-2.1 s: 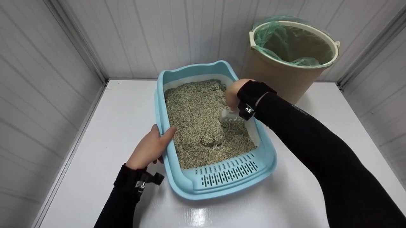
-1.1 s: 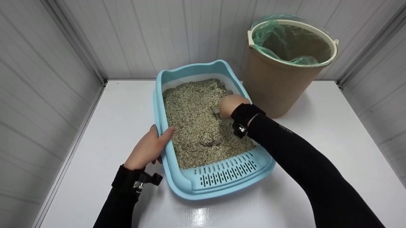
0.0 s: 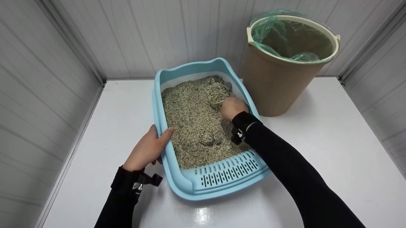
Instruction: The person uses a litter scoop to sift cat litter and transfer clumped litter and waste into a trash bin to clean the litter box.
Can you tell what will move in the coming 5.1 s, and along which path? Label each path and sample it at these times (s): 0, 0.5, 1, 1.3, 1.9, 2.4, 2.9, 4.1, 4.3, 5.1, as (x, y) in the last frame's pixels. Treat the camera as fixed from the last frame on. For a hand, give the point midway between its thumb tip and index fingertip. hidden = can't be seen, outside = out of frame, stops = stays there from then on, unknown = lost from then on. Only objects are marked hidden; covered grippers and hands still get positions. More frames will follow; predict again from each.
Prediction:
white slotted litter scoop: (218, 99) (220, 97) (220, 96) (218, 95) (218, 96) (220, 94) (217, 93) (210, 87) (209, 91) (206, 91)
right hand: (225, 110) (225, 109) (224, 106) (225, 105) (227, 106) (224, 105) (223, 102) (215, 102) (213, 104) (209, 104)

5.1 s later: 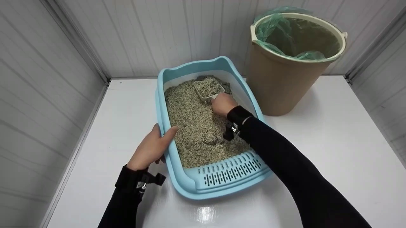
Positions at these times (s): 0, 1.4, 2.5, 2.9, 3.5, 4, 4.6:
white slotted litter scoop: (209, 90) (217, 91) (225, 94) (223, 98) (219, 102) (223, 98) (224, 98)
right hand: (212, 103) (223, 110) (240, 112) (239, 113) stops

